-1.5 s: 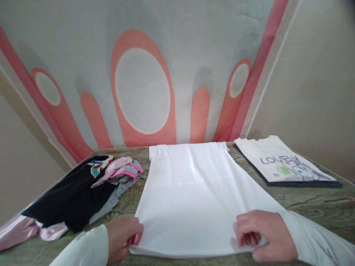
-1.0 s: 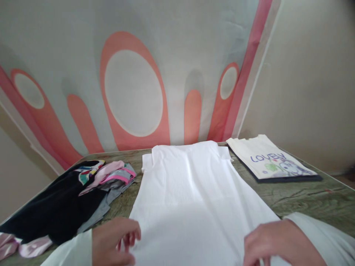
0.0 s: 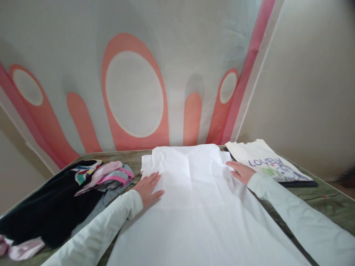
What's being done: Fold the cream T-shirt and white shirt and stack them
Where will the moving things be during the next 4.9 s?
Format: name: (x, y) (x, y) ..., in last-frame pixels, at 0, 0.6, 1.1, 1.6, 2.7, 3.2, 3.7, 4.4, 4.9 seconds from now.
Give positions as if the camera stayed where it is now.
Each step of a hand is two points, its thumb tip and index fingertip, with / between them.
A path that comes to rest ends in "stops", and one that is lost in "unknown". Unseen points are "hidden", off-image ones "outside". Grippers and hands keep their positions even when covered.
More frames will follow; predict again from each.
plain white T-shirt: (194, 201) (194, 202) (191, 199) (193, 197) (193, 200) (193, 198) (193, 195) (186, 197) (187, 198)
left hand: (162, 192)/(160, 177) (162, 188)/(159, 174) (162, 184)/(159, 173) (207, 175)/(201, 164) (195, 169)/(192, 161) (195, 169)/(191, 161) (194, 168)/(192, 159) (189, 153)/(190, 152) (199, 156)/(198, 158)
right hand: (232, 172)/(225, 166) (230, 178)/(230, 168) (233, 166)/(230, 162) (223, 154)/(224, 153) (220, 158)/(220, 158) (231, 157)/(229, 152) (229, 148)/(228, 149) (196, 157)/(194, 151) (263, 228)/(261, 219)

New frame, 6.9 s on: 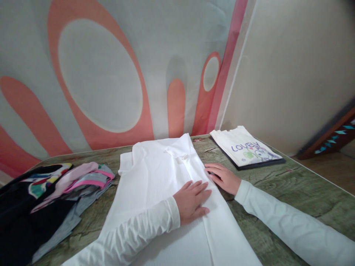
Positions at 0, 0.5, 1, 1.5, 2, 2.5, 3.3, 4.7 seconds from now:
plain white T-shirt: (169, 188) (166, 187) (168, 189) (169, 190) (169, 191) (169, 190) (177, 198) (177, 203)
left hand: (210, 212)/(211, 192) (202, 200)/(203, 182) (205, 223)/(219, 218) (226, 237)/(233, 237) outside/(245, 259) (212, 227)/(222, 213) (196, 184)/(198, 169) (206, 199)/(210, 183)
right hand: (212, 175)/(204, 171) (217, 177)/(209, 175) (214, 179)/(208, 178) (215, 180)/(208, 179) (215, 179)/(208, 178) (227, 201)/(228, 201) (235, 223)/(227, 213) (248, 218)/(237, 214)

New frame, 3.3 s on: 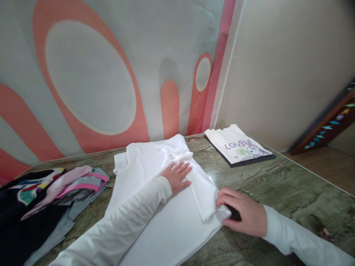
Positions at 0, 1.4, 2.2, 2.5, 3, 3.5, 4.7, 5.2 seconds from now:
plain white T-shirt: (172, 198) (172, 203) (166, 181) (174, 192) (175, 196) (177, 198) (175, 191) (174, 189)
left hand: (191, 183)/(192, 168) (200, 197)/(203, 181) (202, 186)/(205, 185) (189, 167)/(186, 163) (187, 162)/(188, 164) (190, 164)/(191, 165) (186, 153)/(185, 150) (177, 148)/(168, 144)
right hand: (226, 219)/(219, 209) (239, 213)/(229, 210) (247, 224)/(240, 219) (196, 178)/(199, 177) (204, 170)/(204, 170) (201, 177)/(202, 179) (195, 186)/(200, 185) (210, 221)/(200, 202)

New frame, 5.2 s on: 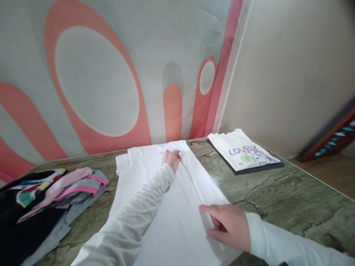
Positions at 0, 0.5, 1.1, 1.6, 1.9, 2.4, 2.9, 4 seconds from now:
plain white T-shirt: (175, 196) (173, 197) (168, 195) (164, 196) (166, 197) (173, 194) (178, 186) (177, 187)
left hand: (180, 152)/(170, 147) (179, 153)/(173, 146) (218, 232)/(221, 206) outside/(235, 245) outside (186, 164)/(187, 159) (178, 160)/(177, 153) (170, 159)/(171, 156)
right hand: (213, 234)/(202, 212) (216, 185)/(208, 180) (215, 190)/(205, 180) (222, 209)/(208, 189) (228, 218)/(216, 205) (207, 153)/(204, 153) (197, 141)/(193, 135) (195, 141)/(192, 137)

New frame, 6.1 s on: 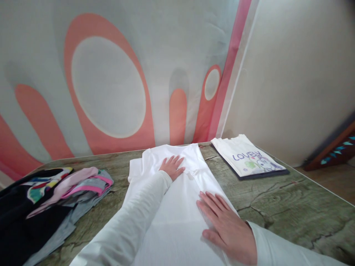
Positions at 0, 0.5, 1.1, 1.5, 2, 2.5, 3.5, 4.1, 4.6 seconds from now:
plain white T-shirt: (177, 199) (182, 199) (187, 201) (186, 200) (186, 198) (187, 198) (190, 202) (185, 192) (183, 196)
left hand: (184, 169)/(184, 159) (183, 160)/(180, 153) (192, 166)/(194, 161) (189, 164)/(192, 163) (188, 160)/(191, 159) (195, 168)/(202, 162) (212, 190)/(218, 181) (222, 230)/(238, 222) outside/(255, 244)
right hand: (207, 235)/(198, 203) (214, 201)/(203, 184) (247, 236)/(248, 237) (250, 230)/(251, 234) (246, 238)/(249, 244) (239, 230)/(248, 237) (252, 211)/(241, 204) (268, 239)/(267, 244) outside/(282, 262)

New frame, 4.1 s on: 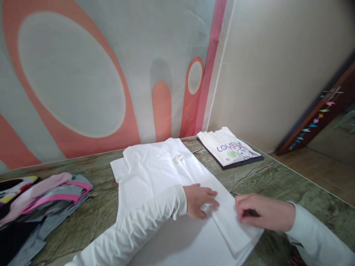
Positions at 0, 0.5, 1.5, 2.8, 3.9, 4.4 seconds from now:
plain white T-shirt: (171, 188) (170, 192) (166, 197) (160, 196) (160, 199) (160, 200)
left hand: (206, 219)/(220, 209) (220, 254)/(235, 226) (122, 169)/(110, 160) (110, 171)/(109, 165) (115, 162)/(116, 158) (123, 176)/(116, 175)
right hand: (245, 220)/(245, 224) (257, 240)/(257, 237) (188, 197)/(182, 181) (133, 172)/(136, 163) (113, 170)/(119, 158) (131, 157)/(131, 157)

